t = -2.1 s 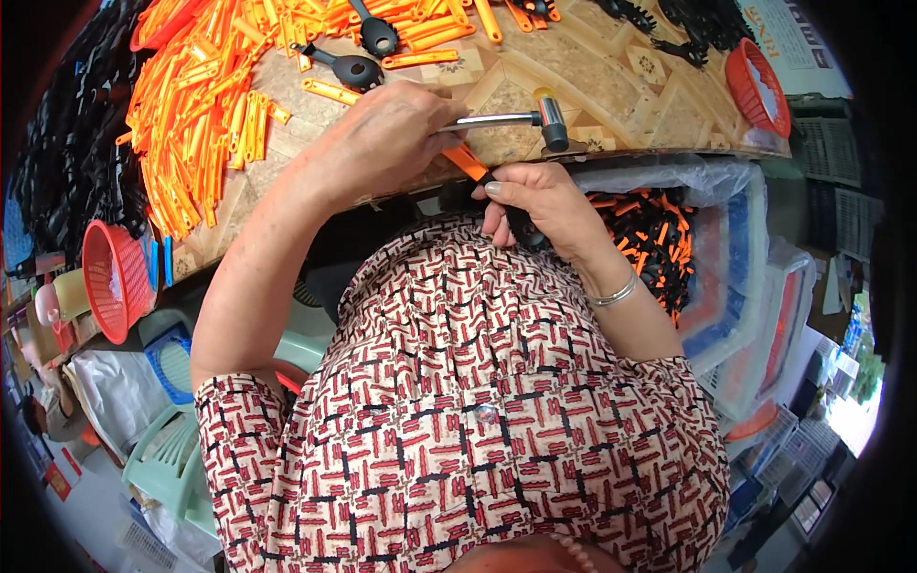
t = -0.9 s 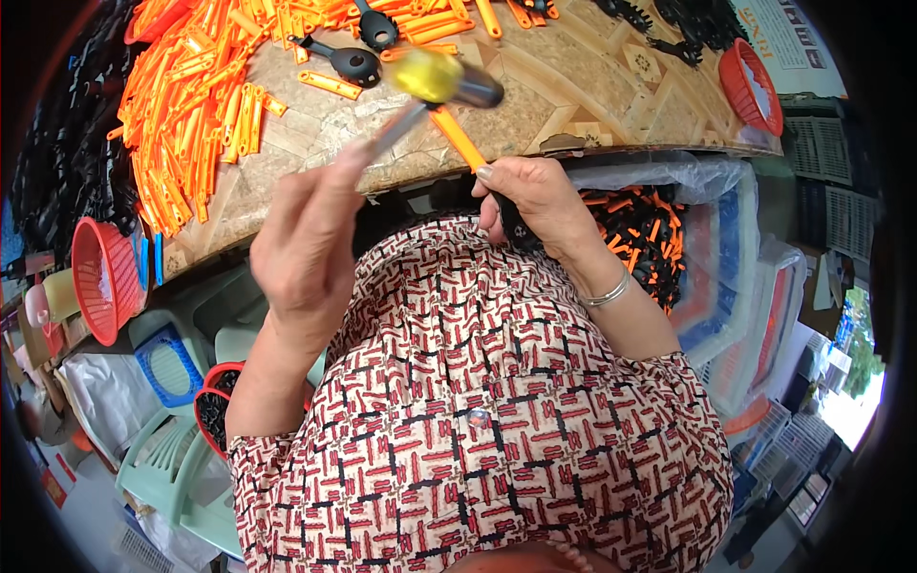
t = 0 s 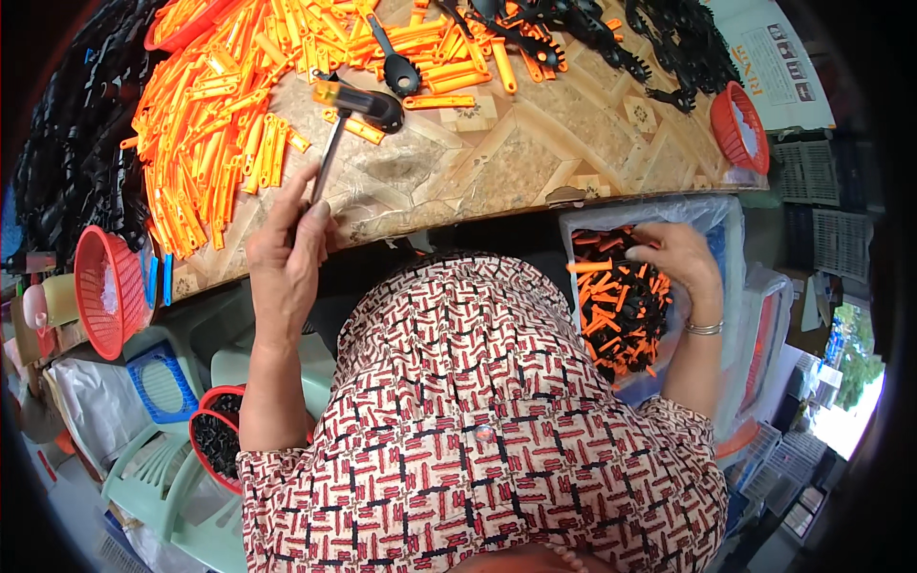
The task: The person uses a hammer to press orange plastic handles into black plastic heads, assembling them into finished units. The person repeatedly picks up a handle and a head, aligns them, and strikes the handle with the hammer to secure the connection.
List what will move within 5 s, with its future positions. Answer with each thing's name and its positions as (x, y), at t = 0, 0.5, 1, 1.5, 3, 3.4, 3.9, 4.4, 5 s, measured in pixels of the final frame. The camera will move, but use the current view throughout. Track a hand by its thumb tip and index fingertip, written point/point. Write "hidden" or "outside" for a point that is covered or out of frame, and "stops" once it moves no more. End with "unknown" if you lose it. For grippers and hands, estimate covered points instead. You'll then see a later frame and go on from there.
small hammer with yellow and black head: (332, 146) (313, 133) (353, 91) (439, 126) (532, 154) (475, 106) (412, 134) (350, 148) (289, 115)
black pasta server with orange handle: hidden hidden outside (518, 211) (513, 222) (507, 217) (505, 216) (600, 248) hidden
orange handle half: (355, 126) (355, 126) (358, 128) (455, 174) (501, 197) (494, 182) (491, 181) (580, 221) hidden
left hand: (322, 209)/(314, 168) (317, 188)/(311, 159) (342, 131)/(330, 107) (423, 189)/(412, 175) (494, 184)/(485, 166) (467, 164)/(458, 144) (388, 214)/(403, 162) (336, 210)/(316, 153) (323, 158)/(316, 135)
right hand: (634, 247)/(640, 234) (469, 5)/(450, 5) outside (522, 227)/(526, 244) (511, 228)/(503, 251) (507, 215)/(497, 249) (503, 215)/(495, 245) (597, 249)/(596, 269) (409, 53)/(425, 44)

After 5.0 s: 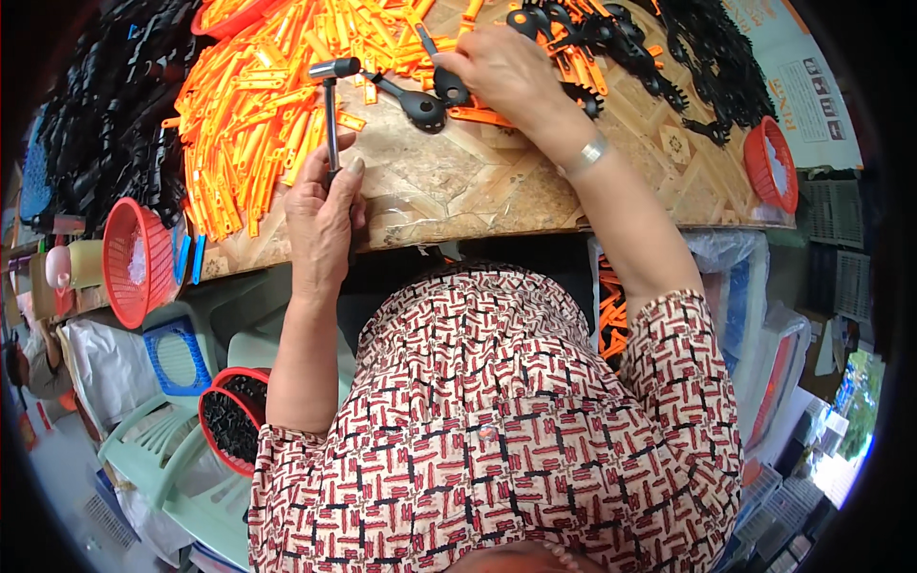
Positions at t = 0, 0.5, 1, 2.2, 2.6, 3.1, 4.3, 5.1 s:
small hammer with yellow and black head: (331, 117) (470, 112) (496, 103) (561, 193) (529, 170) (431, 168) (375, 119) (437, 71)
black pasta server with orange handle: hidden (570, 89) (547, 239) (542, 240) (526, 231) (528, 235) hidden hidden
orange handle half: (481, 116) (481, 116) (502, 145) (534, 223) (518, 207) (515, 202) hidden hidden
left hand: (360, 161)/(355, 139) (447, 154)/(444, 141) (462, 149)/(458, 138) (517, 203)/(512, 194) (489, 196)/(499, 177) (380, 223)/(397, 178) (368, 176)/(368, 146) (443, 123)/(436, 122)
right hand: (449, 67)/(465, 59) (578, 118)/(582, 124) (555, 251)/(548, 253) (542, 239)/(534, 259) (525, 229)/(526, 266) (527, 231)/(522, 262) (674, 183)/(673, 179) (580, 44)/(562, 26)

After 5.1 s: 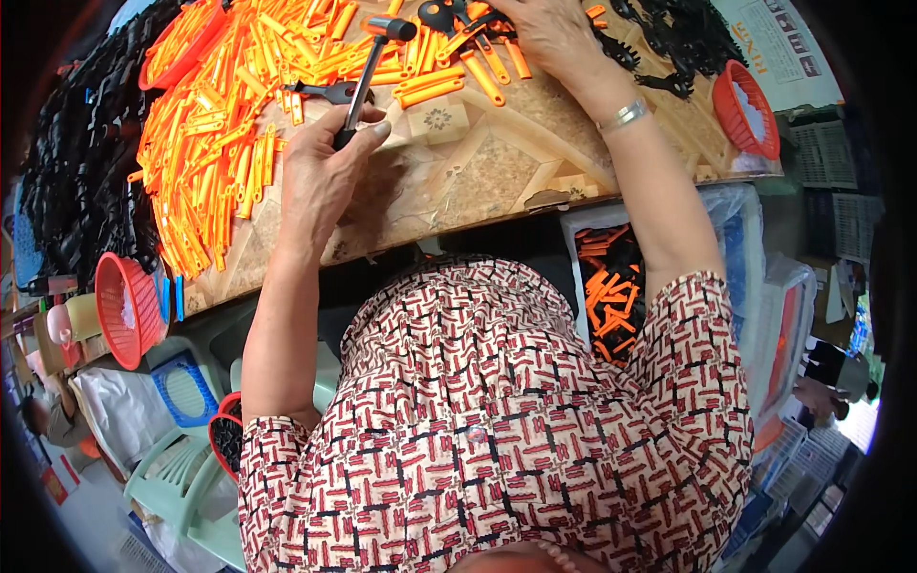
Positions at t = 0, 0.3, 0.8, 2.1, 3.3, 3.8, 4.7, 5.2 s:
small hammer with yellow and black head: (367, 77) (359, 75) (443, 65) (385, 76) (483, 122) (401, 135) (451, 215) (367, 109)
black pasta server with orange handle: hidden hidden (555, 203) (486, 238) (475, 235) (492, 228) (492, 221) (650, 245)
orange handle half: hidden hidden hidden hidden (467, 216) (473, 186) (469, 178) (635, 222)
orange handle half: (431, 92) (431, 92) (441, 102) (379, 143) stops
left hand: (381, 128)/(376, 128) (369, 129)/(361, 125) (427, 104)/(408, 91) (369, 107)/(350, 107) (469, 169)/(456, 157) (415, 182)/(415, 173) (404, 262)/(414, 227) (363, 159)/(349, 143)
right hand: (517, 17)/(495, 3) (512, 3)/outside (553, 220)/(551, 217) (486, 247)/(484, 256) (468, 230)/(469, 256) (488, 221)/(487, 252) (487, 219)/(486, 240) (652, 245)/(660, 252)

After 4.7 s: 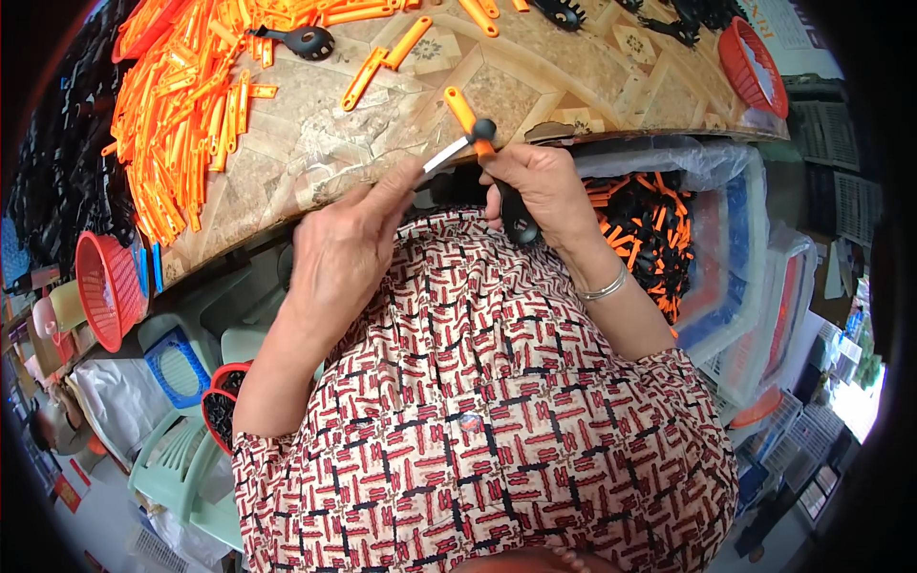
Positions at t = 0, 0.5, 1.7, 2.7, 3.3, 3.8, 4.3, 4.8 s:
small hammer with yellow and black head: (446, 153) (350, 45) (313, 61) (310, 71) (295, 69) (405, 50) (484, 79) (503, 84)
black pasta server with orange handle: (491, 160) (659, 197) hidden hidden hidden hidden hidden hidden
black pasta server with orange handle: hidden hidden hidden hidden outside (482, 162) stops
orange handle half: (464, 115) (642, 172) hidden hidden hidden hidden hidden hidden
orange handle half: (364, 79) (371, 78) (320, 89) (324, 94) (311, 92) (421, 129) (457, 139) (461, 141)
left hand: (393, 206)/(404, 168) (346, 97)/(330, 83) (332, 110)/(327, 109) (323, 117)/(323, 108) (314, 118)/(313, 105) (385, 123)/(388, 89) (433, 117)/(442, 83) (450, 112)/(466, 74)
right hand: (485, 158)/(485, 181) (661, 196)/(670, 205) (552, 3)/outside outside outside (498, 167)/(489, 166) (493, 171)/(479, 178) (481, 155)/(474, 186)

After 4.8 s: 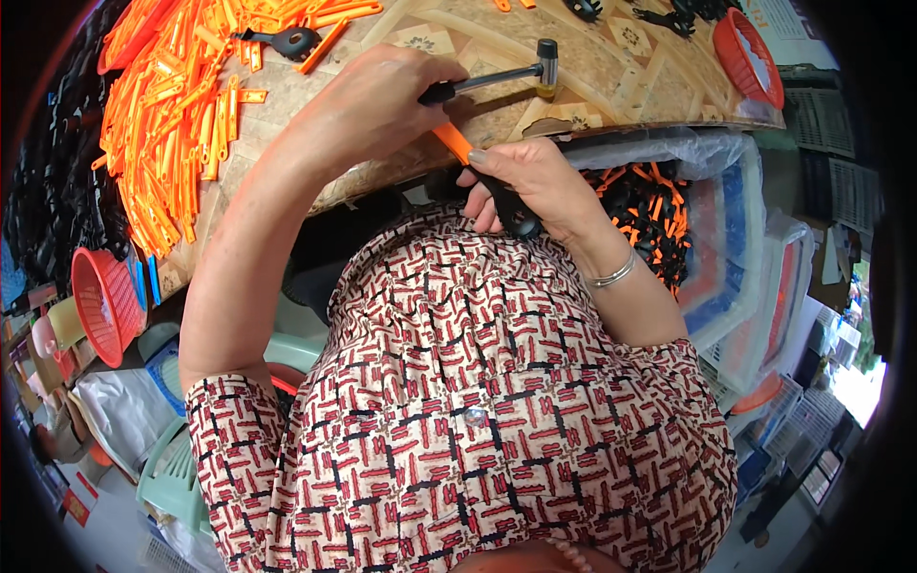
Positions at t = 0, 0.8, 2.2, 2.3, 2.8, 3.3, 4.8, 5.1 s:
small hammer with yellow and black head: (494, 79) (419, 129) (342, 117) (347, 106) (281, 119) outside (500, 85) (529, 99)
black pasta server with orange handle: (474, 163) (472, 164) (638, 210) hidden hidden hidden hidden hidden
black pasta server with orange handle: hidden hidden outside outside outside (533, 33) (508, 158) (512, 161)
orange handle half: (453, 139) (448, 123) (609, 208) hidden hidden hidden hidden hidden
orange handle half: (324, 46) (324, 46) (324, 46) (324, 46) (324, 46) hidden (479, 137) (488, 142)
black pasta server head: (291, 43) (291, 43) (291, 43) (291, 43) (291, 43) (274, 49) (276, 65) (276, 65)
left hand: (441, 110)/(455, 70) (372, 176)/(386, 129) (322, 192)/(308, 153) (321, 180)/(310, 145) (302, 157)/(297, 134) (383, 12)/outside (459, 132)/(457, 116) (469, 122)/(472, 103)
right hand: (474, 152)/(468, 184) (470, 156)/(463, 183) (644, 203)/(650, 197) (673, 148)/(685, 142) outside (535, 60)/(529, 28) (496, 168)/(487, 136) (497, 171)/(487, 133)

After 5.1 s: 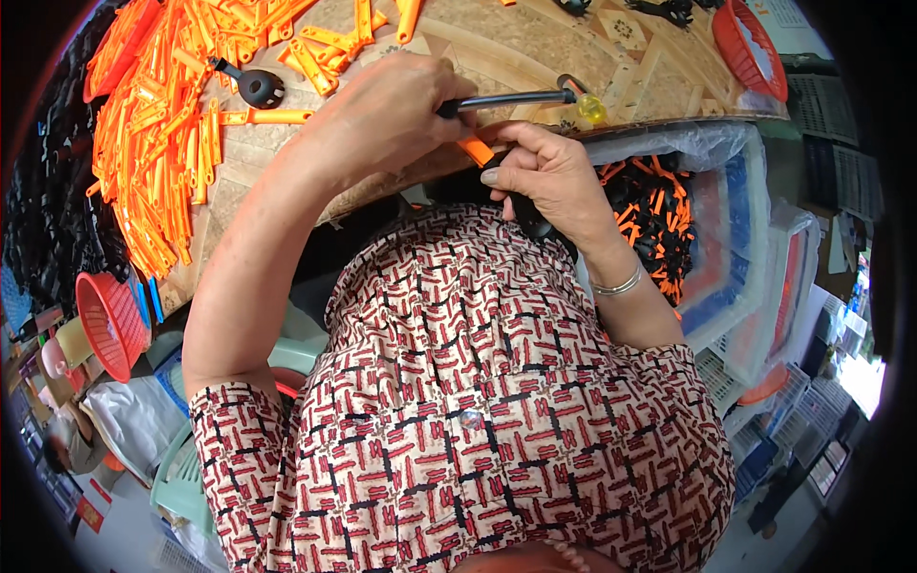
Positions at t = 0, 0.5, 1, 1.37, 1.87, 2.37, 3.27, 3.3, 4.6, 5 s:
small hammer with yellow and black head: (513, 99) (498, 93) (425, 139) (412, 138) (281, 125) (298, 99) (233, 145) (238, 138) (302, 21) (208, 99)
black pasta server with orange handle: (497, 165) (487, 163) (484, 164) (479, 162) (629, 188) hidden hidden hidden hidden hidden
orange handle half: (473, 146) (467, 143) (461, 133) (453, 131) (593, 179) hidden hidden hidden hidden hidden
left hand: (453, 126)/(456, 106) (448, 114)/(457, 88) (372, 202)/(393, 159) (365, 201)/(390, 163) (298, 180)/(277, 135) (314, 148)/(299, 126) (284, 163)/(271, 162) (291, 160)/(278, 158) (335, 66)/(292, 66) (259, 95)/(236, 101)
right hand: (484, 173)/(473, 135) (484, 148)/(479, 132) (483, 158)/(499, 146) (478, 155)/(499, 143) (631, 176)/(635, 170) outside outside outside outside outside

